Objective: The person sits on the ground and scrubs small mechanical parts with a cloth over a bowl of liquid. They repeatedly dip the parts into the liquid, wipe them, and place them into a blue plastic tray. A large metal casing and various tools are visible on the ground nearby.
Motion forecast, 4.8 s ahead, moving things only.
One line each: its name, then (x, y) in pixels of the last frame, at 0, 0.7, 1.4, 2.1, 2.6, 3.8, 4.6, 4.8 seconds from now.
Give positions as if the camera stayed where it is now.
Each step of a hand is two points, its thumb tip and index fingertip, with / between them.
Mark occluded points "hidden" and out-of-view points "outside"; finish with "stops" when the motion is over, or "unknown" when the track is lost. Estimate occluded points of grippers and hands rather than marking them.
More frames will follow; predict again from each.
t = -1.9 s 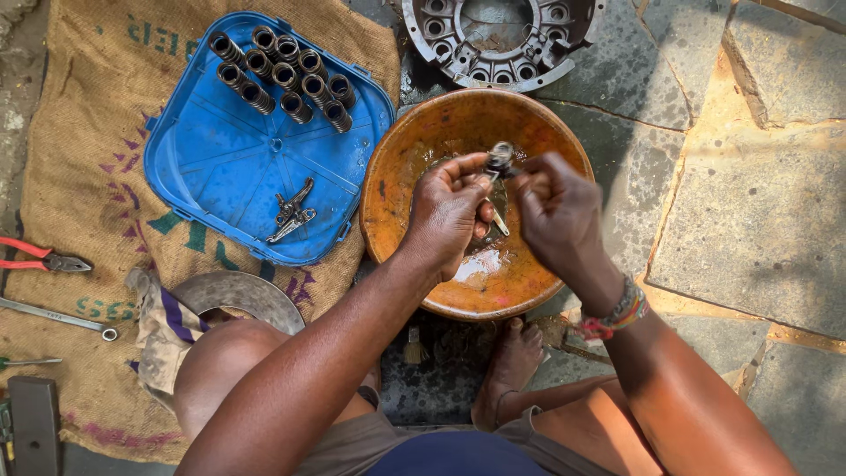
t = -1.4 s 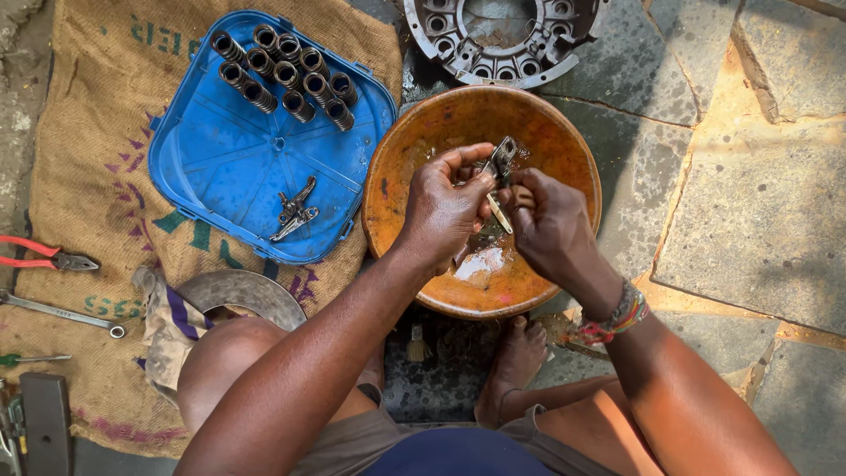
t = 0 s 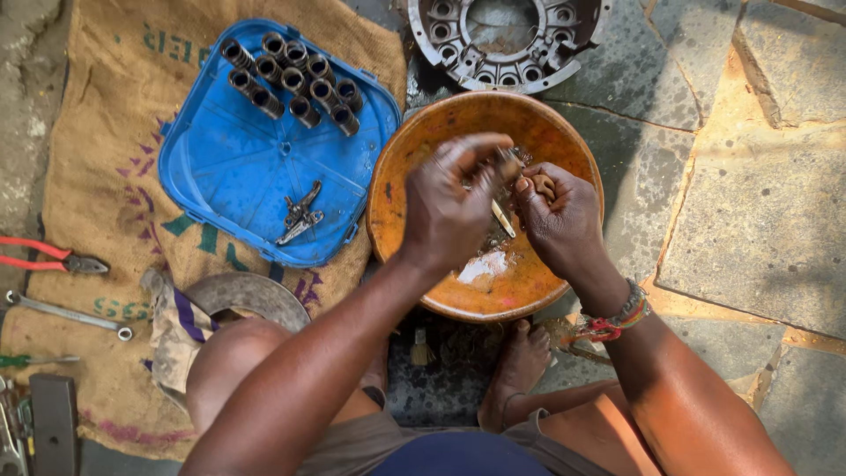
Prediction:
metal clutch release lever: (504, 167) (514, 171) (504, 159) (492, 150) (478, 141) (512, 155) stops
small brown rag: (543, 186) (556, 185) (555, 184) (553, 183) (561, 185) (584, 175) (578, 179) (572, 183)
left hand: (508, 167)/(508, 147) (518, 184)/(501, 183) (509, 164)/(495, 175) (507, 161)/(500, 170) (491, 149)/(483, 161) (504, 187)/(506, 162) (488, 178)/(498, 163) (483, 178)/(493, 169)
right hand: (518, 179)/(515, 185) (535, 165)/(539, 189) (526, 165)/(533, 190) (529, 175)/(529, 200) (536, 171)/(542, 204) (553, 169)/(552, 155) (543, 176)/(548, 159) (535, 187)/(541, 167)

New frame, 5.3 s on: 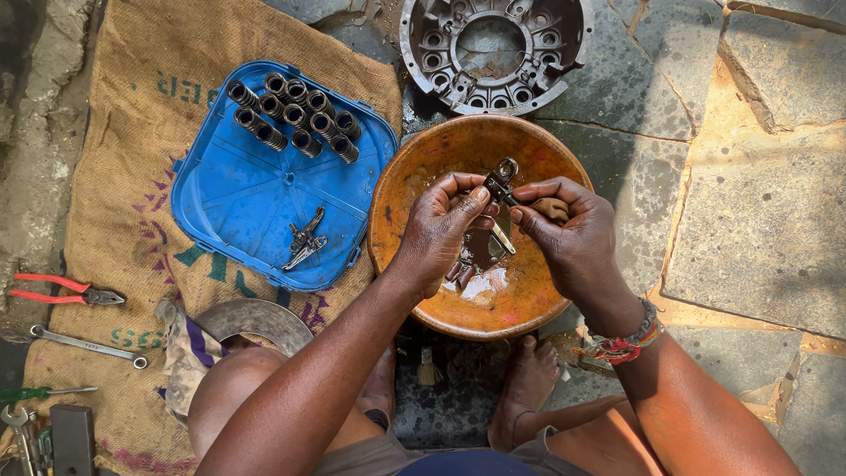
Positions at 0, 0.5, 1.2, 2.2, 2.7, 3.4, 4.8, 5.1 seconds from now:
metal clutch release lever: (497, 185) (488, 185) (495, 191) (494, 200) (472, 205) (298, 205) (329, 228) (329, 228)
small brown rag: (550, 209) (555, 196) (519, 225) (552, 196) (531, 193) (524, 170) (527, 211) (519, 238)
left hand: (481, 193)/(488, 185) (478, 191)/(488, 177) (494, 197)/(500, 188) (489, 202)/(494, 187) (469, 221)/(470, 204) (302, 214)/(285, 198) (432, 221)/(449, 192) (434, 220)/(447, 207)
right hand: (514, 215)/(518, 199) (539, 191)/(532, 177) (521, 205)/(518, 196) (566, 172)/(554, 168) (539, 172)/(531, 168) (525, 153)/(518, 151) (518, 202)/(515, 193) (516, 234)/(511, 226)

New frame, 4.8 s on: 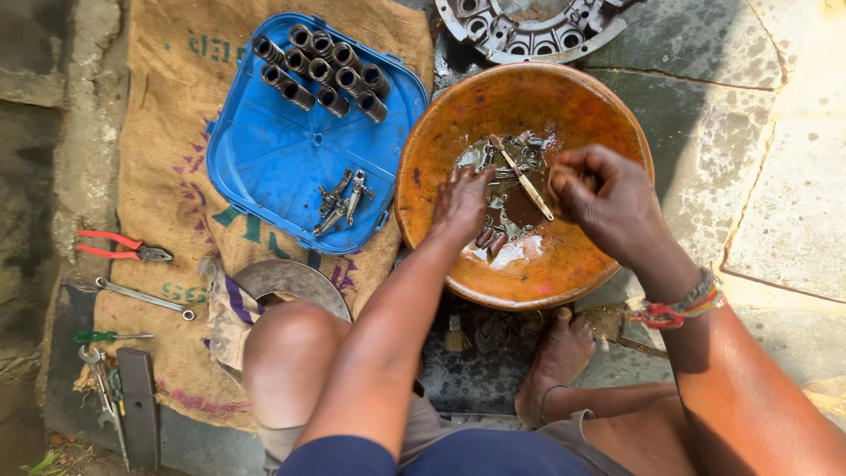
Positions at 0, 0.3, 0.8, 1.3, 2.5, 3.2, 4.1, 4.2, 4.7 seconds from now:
metal clutch release lever: hidden hidden hidden (496, 159) (463, 117) (462, 113) (531, 174) (521, 162) (512, 154)
small brown rag: (566, 188) (556, 219) (557, 201) hidden hidden hidden (529, 268) stops
cream-colored toothbrush: (521, 177) (521, 177) (518, 197) (442, 180) stops
left hand: (469, 198)/(489, 167) (472, 197)/(488, 183) (503, 202)/(484, 219) (501, 163)/(500, 179) (464, 94)/(485, 100) (476, 105)/(493, 107) (521, 203)/(520, 188) (528, 199)/(522, 186) (528, 204)/(514, 186)
right hand: (555, 177)/(553, 168) (551, 214)/(548, 205) (562, 203)/(565, 187) (547, 205)/(550, 200) (530, 243)/(534, 236) (526, 231)/(518, 227) (549, 190)/(539, 165) (548, 179)/(540, 163) (554, 179)/(551, 190)

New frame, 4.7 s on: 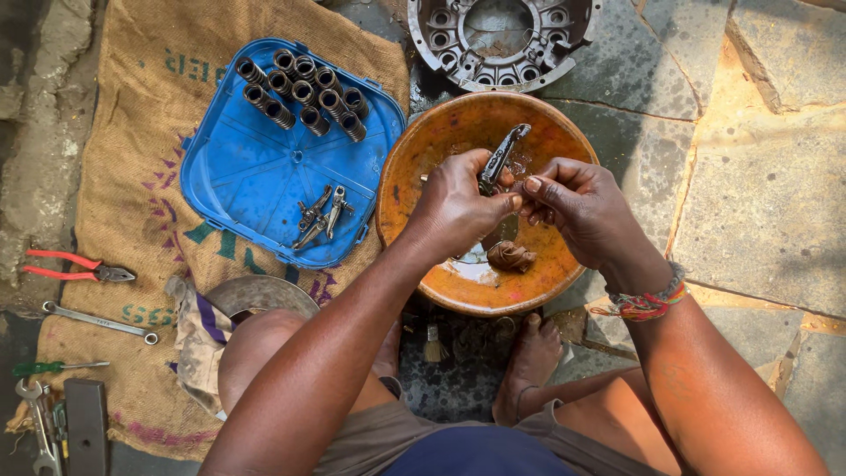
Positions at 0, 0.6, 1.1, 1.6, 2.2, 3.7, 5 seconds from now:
metal clutch release lever: (500, 157) (507, 177) (503, 185) (489, 187) (493, 198) (515, 195) (508, 192)
small dark sandpaper scrap: (518, 193) (556, 162) (531, 179) (513, 178) (518, 190) (561, 160) (558, 164)
left hand: (515, 200)/(501, 185) (508, 207)/(513, 168) (507, 213)/(518, 179) (514, 197)/(515, 184) (517, 201)/(508, 194) (483, 188)/(504, 166) (477, 189)/(497, 164)
right hand: (534, 179)/(530, 190) (566, 170)/(559, 162) (519, 201)/(537, 183) (525, 204)/(525, 178) (527, 202)/(524, 190) (567, 174)/(562, 163) (568, 185)/(562, 171)

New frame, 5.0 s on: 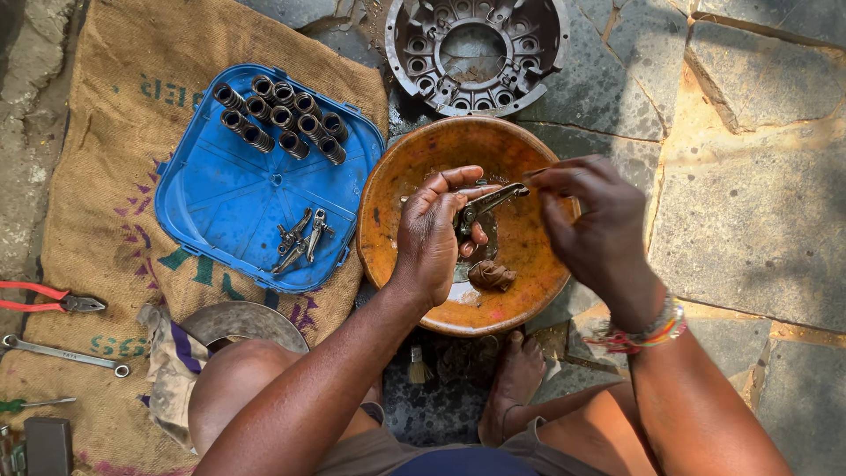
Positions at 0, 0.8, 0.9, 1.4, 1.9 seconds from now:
metal clutch release lever: (489, 202) (484, 195) (475, 207) (468, 216) (474, 203)
small dark sandpaper scrap: (535, 173) (475, 202) (494, 189) (470, 197) (467, 214)
right hand: (546, 194)/(539, 181) (488, 218)/(483, 207) (501, 202)/(496, 189) (481, 219)/(476, 205) (477, 229)/(474, 215)

